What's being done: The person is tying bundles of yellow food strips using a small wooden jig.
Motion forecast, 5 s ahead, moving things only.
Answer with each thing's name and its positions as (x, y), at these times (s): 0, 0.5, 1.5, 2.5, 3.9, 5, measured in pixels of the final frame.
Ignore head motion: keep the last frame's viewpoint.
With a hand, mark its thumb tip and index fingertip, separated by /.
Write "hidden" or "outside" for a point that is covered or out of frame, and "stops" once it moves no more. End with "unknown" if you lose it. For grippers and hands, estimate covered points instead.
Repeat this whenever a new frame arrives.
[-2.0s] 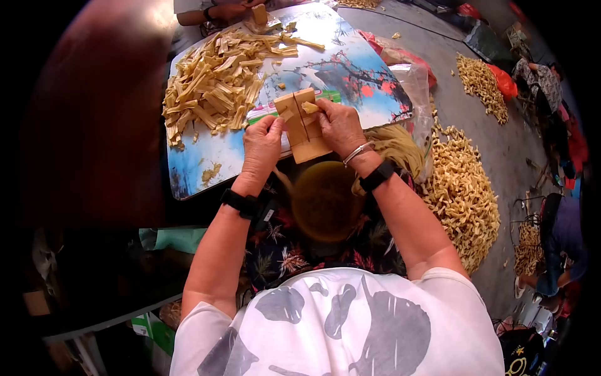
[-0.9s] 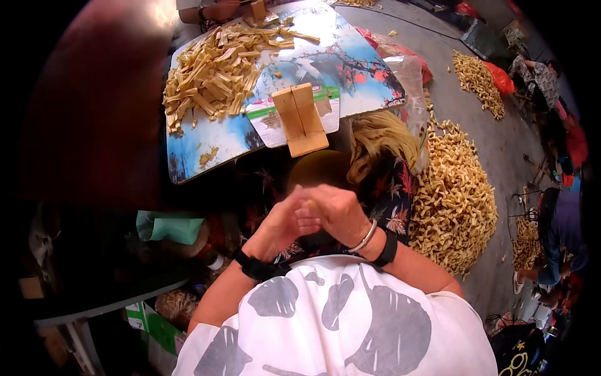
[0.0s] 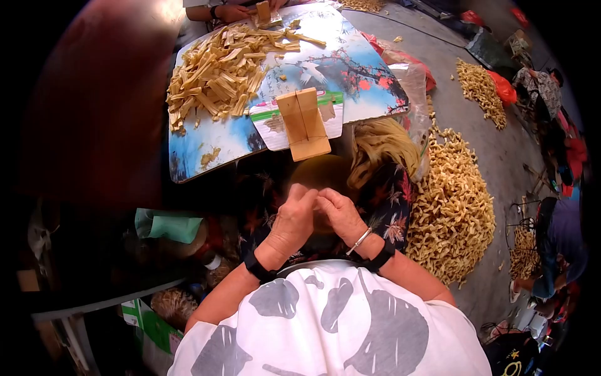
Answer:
yellow food strip: (316, 199) (314, 190) (318, 191) (297, 106) (327, 207) (314, 191)
left hand: (308, 205)/(317, 194) (309, 196)/(309, 192) (310, 200)/(314, 195) (284, 112)/(281, 115) (312, 206)/(321, 196) (307, 198)/(306, 194)
right hand: (317, 198)/(312, 200) (316, 189)/(311, 192) (318, 180)/(322, 181) (318, 98)/(322, 101) (334, 199)/(331, 198) (315, 195)/(315, 194)

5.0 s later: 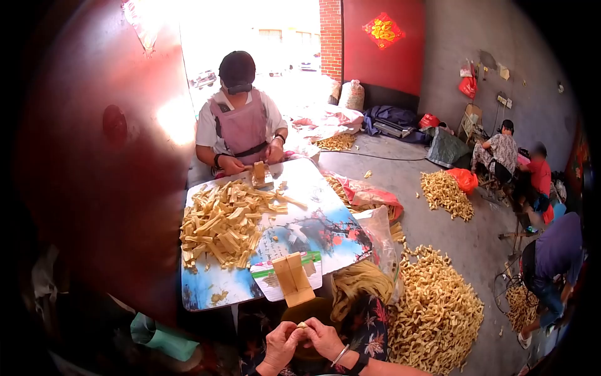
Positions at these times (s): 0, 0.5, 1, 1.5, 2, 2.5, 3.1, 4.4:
yellow food strip: (302, 325) (306, 323) (279, 323) (265, 323) (277, 319) (298, 333) (307, 319) (307, 304)
left hand: (297, 330)/(296, 327) (263, 319)/(264, 322) (278, 327)/(279, 318) (264, 331)/(266, 326) (272, 329)/(271, 330) (291, 338)/(290, 339) (301, 322)/(299, 314) (304, 311)/(305, 307)
right hand: (303, 328)/(303, 327) (314, 330)/(319, 328) (284, 339)/(283, 334) (268, 323)/(267, 320) (271, 325)/(274, 327) (298, 332)/(299, 329) (306, 327)/(304, 330) (311, 311)/(313, 303)

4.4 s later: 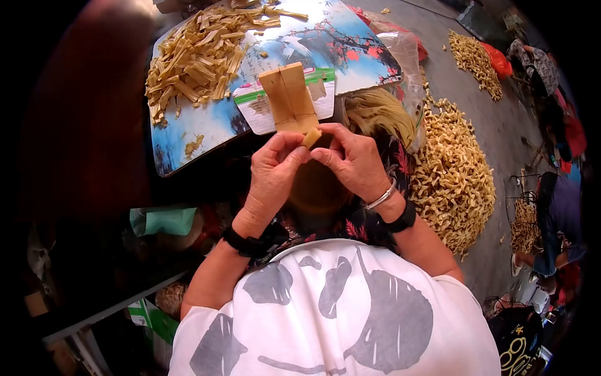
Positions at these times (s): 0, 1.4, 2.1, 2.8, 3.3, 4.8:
yellow food strip: (311, 138) (310, 181) (301, 170) (317, 168) (296, 126) (308, 176)
left hand: (306, 148)/(308, 142) (305, 181)/(311, 167) (306, 177)/(306, 167) (306, 183)/(309, 185) (275, 130)/(274, 131) (310, 176)/(318, 177)
right hand: (317, 150)/(319, 136) (316, 177)/(307, 178) (315, 182)/(317, 181) (307, 177)/(308, 175) (313, 108)/(309, 114) (304, 208)/(303, 203)

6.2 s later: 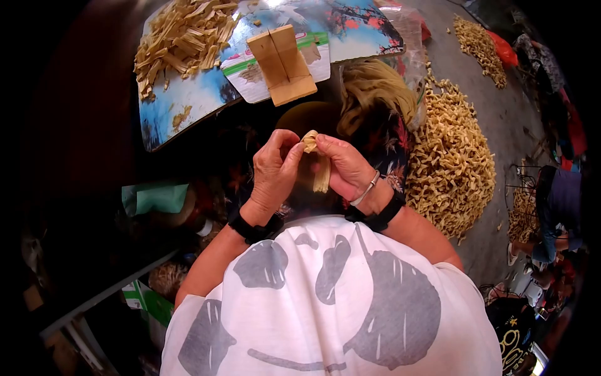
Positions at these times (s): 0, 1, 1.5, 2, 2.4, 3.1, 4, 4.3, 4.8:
yellow food strip: (316, 160) (303, 133) (310, 141) (314, 142) (304, 146) (298, 119) (279, 48) (261, 55) (194, 56)
knotted yellow food strip: hidden hidden hidden hidden hidden hidden hidden (309, 49) (320, 141)
left hand: (299, 146)/(296, 141) (290, 142)/(293, 132) (305, 151)/(309, 142) (301, 152)/(300, 154) (293, 148)/(293, 148) (288, 118)/(291, 108) (272, 53)/(267, 55) (257, 59)/(260, 62) (180, 44)/(194, 41)
right hand: (318, 138)/(308, 139) (312, 155)/(316, 147) (302, 148)/(302, 138) (301, 150)/(303, 149) (305, 141)/(306, 142) (301, 106)/(292, 118) (289, 50)/(295, 46) (313, 53)/(307, 53) (331, 143)/(325, 141)

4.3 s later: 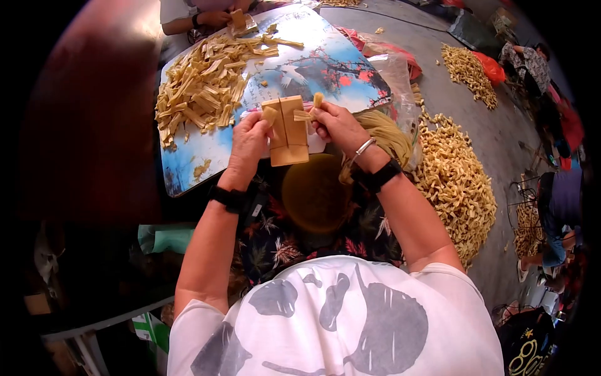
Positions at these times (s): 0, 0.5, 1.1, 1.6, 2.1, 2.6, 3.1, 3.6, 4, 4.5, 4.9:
small wooden jig: (286, 131) (286, 131) (286, 131) (286, 131) (286, 131) (279, 132) (277, 126) (306, 116) (318, 115) (297, 119) (281, 121)
white and green cardboard piece: (282, 122) (282, 122) (282, 122) (282, 122) (282, 122) (269, 129) (275, 125) (272, 134) (272, 147) (271, 159) (196, 236)
yellow food strip: (269, 118) (212, 115) hidden hidden hidden hidden hidden hidden hidden hidden hidden
knotted yellow food strip: (309, 110) (323, 191) hidden hidden hidden hidden hidden hidden hidden hidden hidden
left hand: (266, 121)/(269, 123) (200, 104)/(212, 101) (142, 167)/(163, 139) (91, 253)/(95, 237) unknown
right hand: (313, 114)/(307, 113) (332, 193)/(327, 191) (316, 148)/(317, 155) (317, 146)/(315, 151) (314, 138)/(314, 145) (311, 133)/(313, 143) (306, 136)/(302, 145) (328, 138)/(328, 142) (343, 134)/(342, 139) (327, 133)/(326, 139) (318, 131)/(316, 135)

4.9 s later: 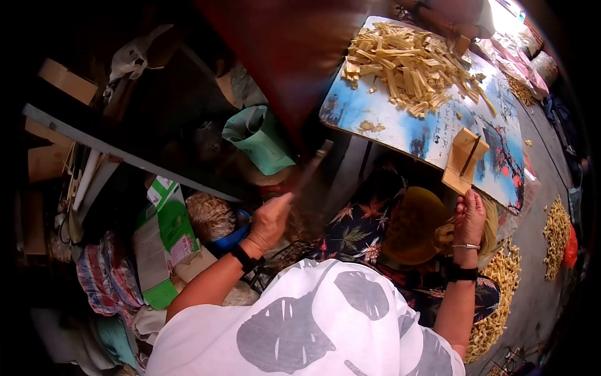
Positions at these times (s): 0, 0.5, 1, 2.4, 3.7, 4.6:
white and green cardboard piece: (311, 170) (219, 231) hidden hidden hidden hidden
long yellow food strip: hidden hidden hidden hidden (488, 217) (456, 253)
left hand: (289, 207)/(289, 196) (203, 251)/(202, 251) (193, 230)/(191, 229) (390, 239)/(396, 238) (502, 254)/(499, 242) (460, 230)/(448, 243)
right hand: (471, 190)/(467, 191) (470, 195)/(467, 191) (508, 239)/(509, 232) (476, 219)/(478, 217) (404, 283)/(418, 249) (426, 277)/(430, 270)

